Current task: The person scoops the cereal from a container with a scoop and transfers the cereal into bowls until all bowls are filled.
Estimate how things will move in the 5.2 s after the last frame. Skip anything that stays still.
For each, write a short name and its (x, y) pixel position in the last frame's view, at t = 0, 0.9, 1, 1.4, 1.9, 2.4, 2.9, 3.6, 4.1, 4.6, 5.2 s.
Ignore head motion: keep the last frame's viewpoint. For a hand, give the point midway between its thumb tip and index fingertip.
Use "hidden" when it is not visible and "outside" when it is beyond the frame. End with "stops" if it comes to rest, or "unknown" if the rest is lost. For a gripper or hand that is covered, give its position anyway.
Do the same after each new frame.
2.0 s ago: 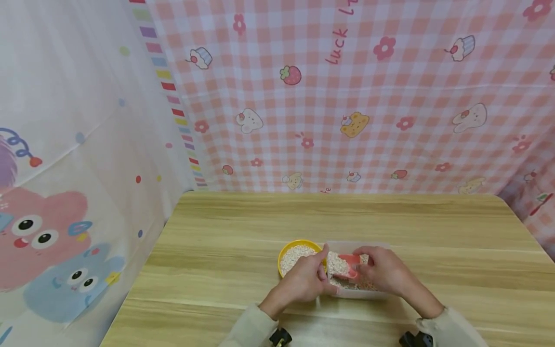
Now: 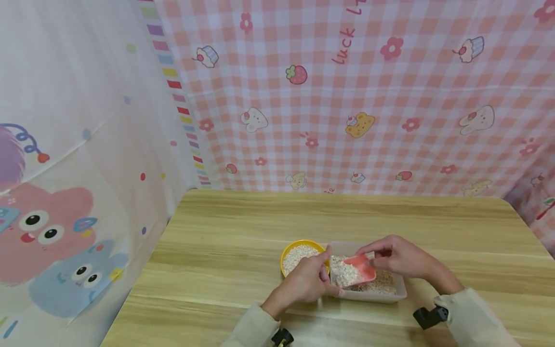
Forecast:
red plastic scoop: (356, 270) (358, 266) (359, 266) (360, 265) (361, 262) (354, 254) (341, 252) (323, 251) (318, 251) (315, 248) (326, 244)
left hand: (333, 263) (323, 257) (318, 253) (300, 247) (293, 253) (298, 257) (299, 257) unknown
right hand: (358, 255) (360, 252) (360, 251) (362, 250) (364, 247) (356, 242) (341, 240) (325, 239) (319, 238) (317, 234) (326, 233)

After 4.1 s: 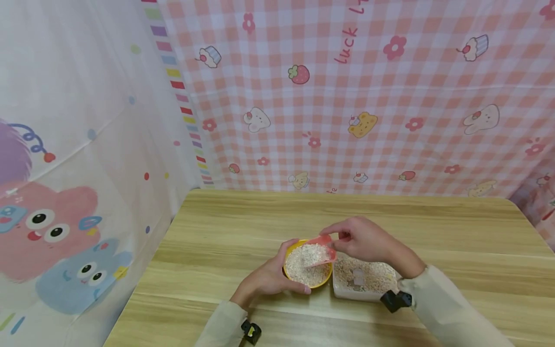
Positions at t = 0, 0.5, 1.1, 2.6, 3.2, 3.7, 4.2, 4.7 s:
red plastic scoop: (320, 251) (318, 247) (328, 244) (325, 237) (324, 235) (346, 244) (362, 259) (363, 270)
right hand: (322, 238) (319, 234) (329, 233) (323, 227) (322, 230) (348, 235) (364, 250) (363, 259)

